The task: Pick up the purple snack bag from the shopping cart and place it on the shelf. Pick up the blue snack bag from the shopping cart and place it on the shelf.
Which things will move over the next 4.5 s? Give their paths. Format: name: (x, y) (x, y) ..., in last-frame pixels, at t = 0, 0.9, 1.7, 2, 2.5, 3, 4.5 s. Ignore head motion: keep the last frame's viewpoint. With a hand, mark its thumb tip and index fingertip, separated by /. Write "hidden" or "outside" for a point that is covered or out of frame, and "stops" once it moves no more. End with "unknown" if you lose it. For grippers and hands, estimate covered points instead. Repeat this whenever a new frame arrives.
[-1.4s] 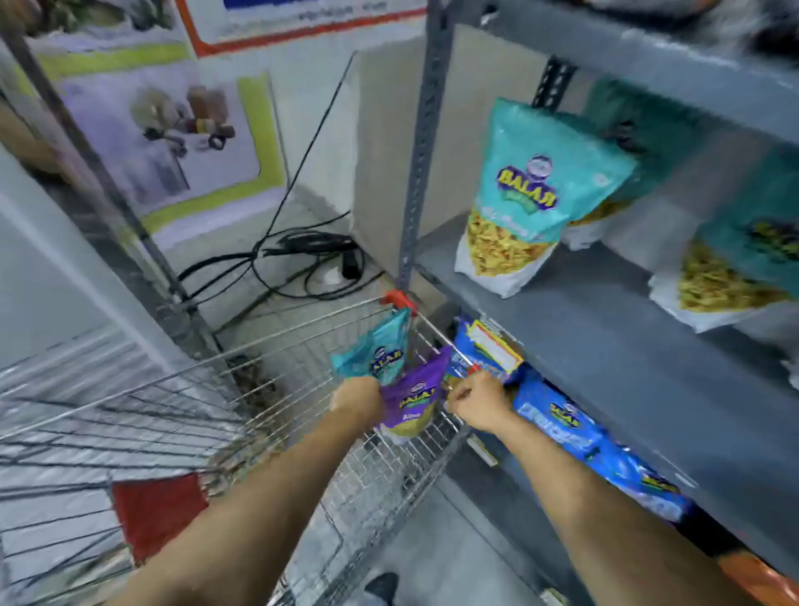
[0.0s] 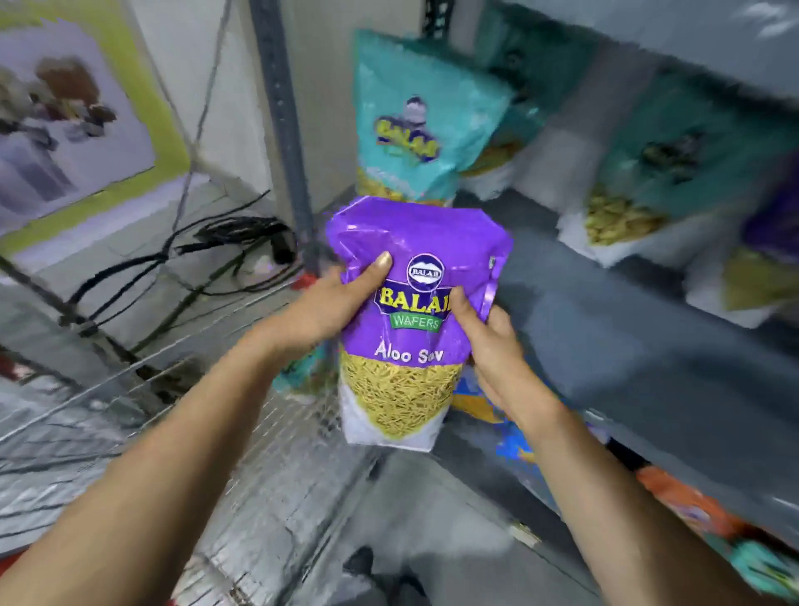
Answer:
purple Balaji Aloo Sev bag: (409, 322) outside hidden hidden hidden hidden outside
teal Balaji Khatta Mitha bag: (303, 372) (303, 372) (303, 372) (291, 354) (277, 362) (338, 325) (592, 239)
left hand: (391, 258)/(403, 277) outside (278, 394)/(271, 397) (287, 387)/(266, 377) (252, 348)/(263, 358) (304, 278)/(323, 287) (424, 252)/(356, 213)
right hand: (444, 294)/(431, 292) outside (349, 379)/(356, 383) (303, 363)/(319, 340) (283, 353)/(288, 347) (357, 302)/(359, 305) (526, 316)/(567, 290)

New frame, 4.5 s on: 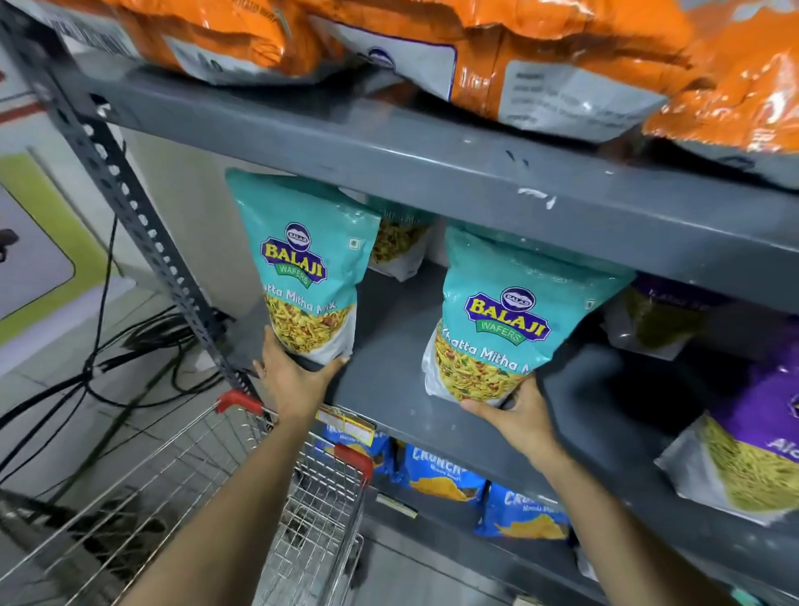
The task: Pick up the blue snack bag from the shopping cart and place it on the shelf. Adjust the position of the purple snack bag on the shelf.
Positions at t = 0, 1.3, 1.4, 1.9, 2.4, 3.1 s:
purple Balaji Aloo Sev bag: (753, 437) (753, 437) (753, 437) (733, 410) (673, 390) (665, 383)
left hand: (348, 354)/(272, 325) (457, 445)/(468, 441) (534, 470)/(545, 461) (767, 530)/(705, 428) (713, 508)/(663, 434) (699, 512)/(647, 436)
right hand: (460, 406)/(497, 365) (599, 477)/(615, 450) (672, 512)/(684, 511) outside outside outside

